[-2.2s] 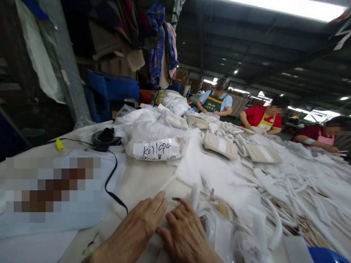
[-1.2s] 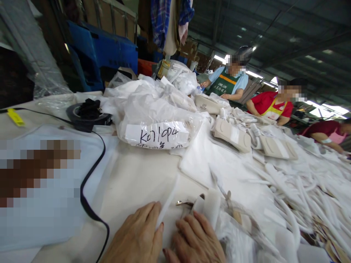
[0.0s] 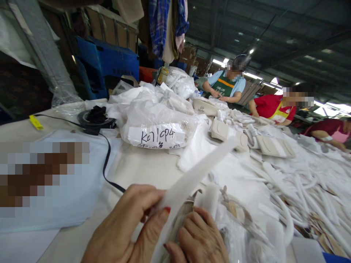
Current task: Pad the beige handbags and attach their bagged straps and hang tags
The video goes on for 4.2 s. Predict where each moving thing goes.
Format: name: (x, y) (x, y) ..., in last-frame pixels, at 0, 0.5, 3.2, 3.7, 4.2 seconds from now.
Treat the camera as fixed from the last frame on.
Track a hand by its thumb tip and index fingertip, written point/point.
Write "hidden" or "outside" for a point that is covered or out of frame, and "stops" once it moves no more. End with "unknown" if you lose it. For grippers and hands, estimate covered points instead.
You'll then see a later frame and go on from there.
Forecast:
white foam padding strip: (168, 212) (161, 221) hidden hidden (209, 203)
beige handbag with wrapped handles: (184, 241) (185, 248) hidden hidden (226, 245)

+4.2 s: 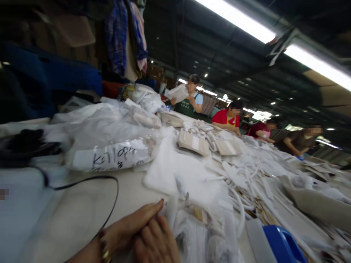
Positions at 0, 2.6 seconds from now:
beige handbag with wrapped handles: (184, 252) outside
left hand: (168, 202)/(165, 221) outside/(126, 244)

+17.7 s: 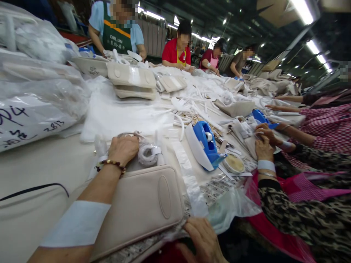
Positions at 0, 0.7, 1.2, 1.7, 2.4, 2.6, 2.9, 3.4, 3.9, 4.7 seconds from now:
beige handbag with wrapped handles: (134, 208) (135, 204) (132, 191) (136, 186) (138, 188) (138, 188) (139, 186) (139, 187) (139, 188) (142, 188)
long clear plastic bag: (190, 183) (190, 183) (190, 183) (190, 183) (190, 183) (189, 171) (183, 165) (183, 164) (182, 167) (170, 161)
left hand: (136, 143)/(135, 146) (142, 145)/(137, 145) (143, 139)/(141, 139) (146, 144)/(142, 144) unknown
right hand: (184, 239)/(183, 227) (136, 208)/(136, 185) (134, 205)/(138, 186) (155, 195)/(151, 183) (230, 157)/(228, 156) (182, 156)/(185, 157) (182, 154)/(177, 156) (179, 145)/(182, 153) (180, 146)/(183, 150) (167, 138)/(165, 134)

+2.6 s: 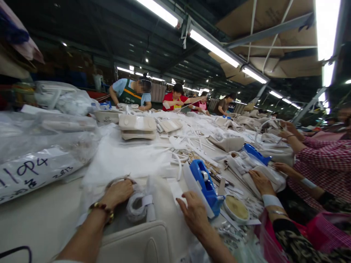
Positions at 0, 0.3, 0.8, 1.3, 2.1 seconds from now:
long clear plastic bag: (185, 219) (179, 212) (179, 210) (177, 214) (165, 208)
right hand: (179, 200)/(183, 200) (179, 196)/(175, 199) (176, 187)/(179, 195) (177, 187)/(180, 192) (164, 179)/(162, 175)

